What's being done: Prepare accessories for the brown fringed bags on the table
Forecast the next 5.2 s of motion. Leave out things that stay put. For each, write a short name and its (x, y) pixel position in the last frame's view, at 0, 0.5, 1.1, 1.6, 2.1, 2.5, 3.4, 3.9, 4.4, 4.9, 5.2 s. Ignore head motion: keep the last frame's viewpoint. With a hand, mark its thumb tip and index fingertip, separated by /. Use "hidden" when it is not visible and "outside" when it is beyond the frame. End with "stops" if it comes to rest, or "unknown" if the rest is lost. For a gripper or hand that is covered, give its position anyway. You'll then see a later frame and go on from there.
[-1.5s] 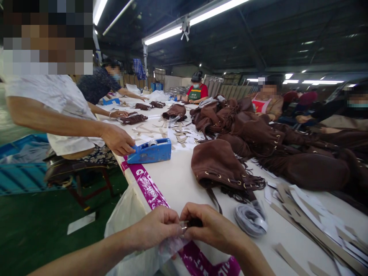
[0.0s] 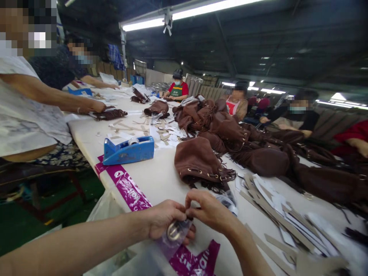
strap in clear plastic sleeve: (175, 232) (194, 254) (211, 242) (211, 236) (209, 228) (211, 220) (209, 210) (212, 211) (208, 187) (226, 229) (233, 236)
left hand: (193, 224)/(196, 219) (208, 238)/(208, 227) (222, 215)/(210, 212) (219, 204)/(216, 205) (208, 189)/(211, 201) (206, 194)/(207, 197) (199, 182)/(204, 186) (202, 179)/(205, 183) (209, 181)/(204, 187) (202, 188)/(202, 189) (213, 190)/(214, 198)
right hand: (192, 207)/(189, 209) (210, 239)/(209, 245) (221, 224)/(219, 234) (225, 227)/(218, 233) (218, 201)/(218, 210) (215, 195)/(211, 201) (211, 186)/(206, 190) (209, 180)/(206, 184) unknown

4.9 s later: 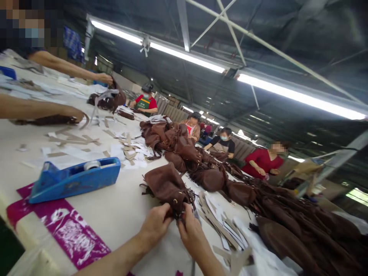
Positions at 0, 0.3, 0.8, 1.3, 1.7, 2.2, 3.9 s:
brown fringed bag: (168, 189) (169, 191) (169, 194) (167, 191) (166, 189) (169, 180) (169, 192)
strap in clear plastic sleeve: (193, 257) (199, 263) (193, 272) (189, 271) (187, 261) (184, 248) (208, 233)
left hand: (172, 217)/(173, 218) (183, 217)/(183, 226) (182, 223)/(183, 218) (181, 222)/(181, 221) (190, 236)/(187, 233) (184, 213)/(180, 215) (200, 229)/(197, 238)
right hand: (184, 221)/(183, 204) (185, 223)/(186, 203) (186, 228)/(183, 207) (185, 221)/(183, 205) (186, 220)/(186, 198) unknown

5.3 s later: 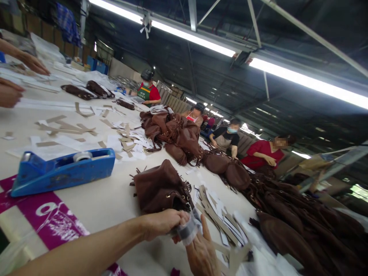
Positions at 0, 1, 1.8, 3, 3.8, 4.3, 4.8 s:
strap in clear plastic sleeve: (187, 228) (182, 254) (181, 242) (176, 218) (173, 217) (178, 224) (179, 226)
small paper strip: hidden hidden hidden hidden (232, 219) (187, 235) (181, 222)
left hand: (184, 228)/(185, 231) (181, 243)/(181, 245) (193, 239)/(187, 234) (187, 213)/(178, 221) (184, 212)/(176, 219) (185, 219)/(180, 218) (181, 228)/(178, 217)
right hand: (190, 237)/(177, 224) (196, 251)/(189, 242) (198, 237)/(188, 229) (215, 244)/(218, 243) (233, 214)/(230, 215) (188, 231)/(190, 236) (183, 229)/(186, 223)

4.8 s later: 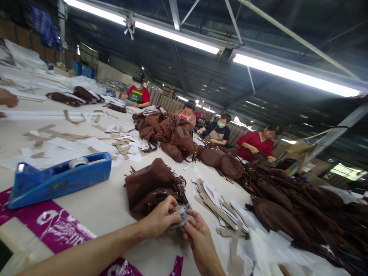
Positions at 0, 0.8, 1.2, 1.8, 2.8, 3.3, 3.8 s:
strap in clear plastic sleeve: (179, 217) (177, 211) (175, 212) (174, 216) (173, 221) (172, 221) (182, 215)
small paper strip: (181, 214) (176, 205) (175, 205) (176, 215) (175, 218) (176, 219) (182, 215)
left hand: (181, 218)/(178, 209) (181, 211)/(176, 209) (179, 212)/(175, 208) (175, 215)/(177, 218) (174, 222)/(178, 221) (177, 217)/(179, 219) (186, 215)/(184, 218)
right hand: (183, 220)/(185, 214) (183, 216)/(186, 221) (180, 230)/(175, 229) (178, 216)/(177, 221) (180, 223)/(173, 224) (182, 223)/(174, 223) (259, 253)/(251, 247)

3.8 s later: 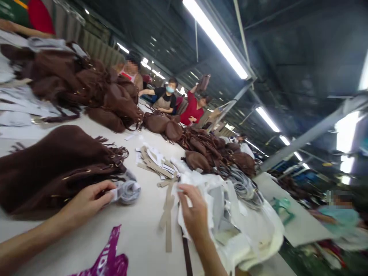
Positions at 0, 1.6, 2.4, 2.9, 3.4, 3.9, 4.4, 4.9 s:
strap in clear plastic sleeve: (114, 194) (111, 194) (114, 193) (118, 195) (111, 197) (99, 209) (94, 250) outside
small paper strip: (114, 195) (114, 193) (115, 193) (119, 194) (116, 193) (106, 205) hidden hidden
left hand: (118, 193)/(118, 195) (117, 193)/(118, 192) (116, 194)/(115, 195) (117, 195)/(116, 195) (116, 192)/(116, 190) (111, 203)/(115, 196) (91, 259)/(95, 252) (40, 266)/outside
right hand: (183, 196)/(179, 193) (140, 218)/(143, 226) (117, 195)/(120, 208) (121, 200)/(129, 197) (121, 196)/(125, 187) (110, 199)/(109, 196) (118, 236)/(117, 218) (116, 204)/(107, 205)

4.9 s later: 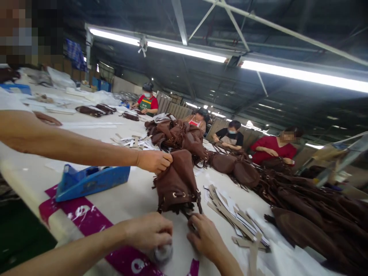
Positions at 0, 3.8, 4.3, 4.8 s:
brown fringed bag: hidden (187, 152) (188, 150) (179, 165)
right hand: (196, 231)/(190, 227) (202, 156)/(201, 148) (185, 159)/(182, 160) (174, 180)/(170, 178)

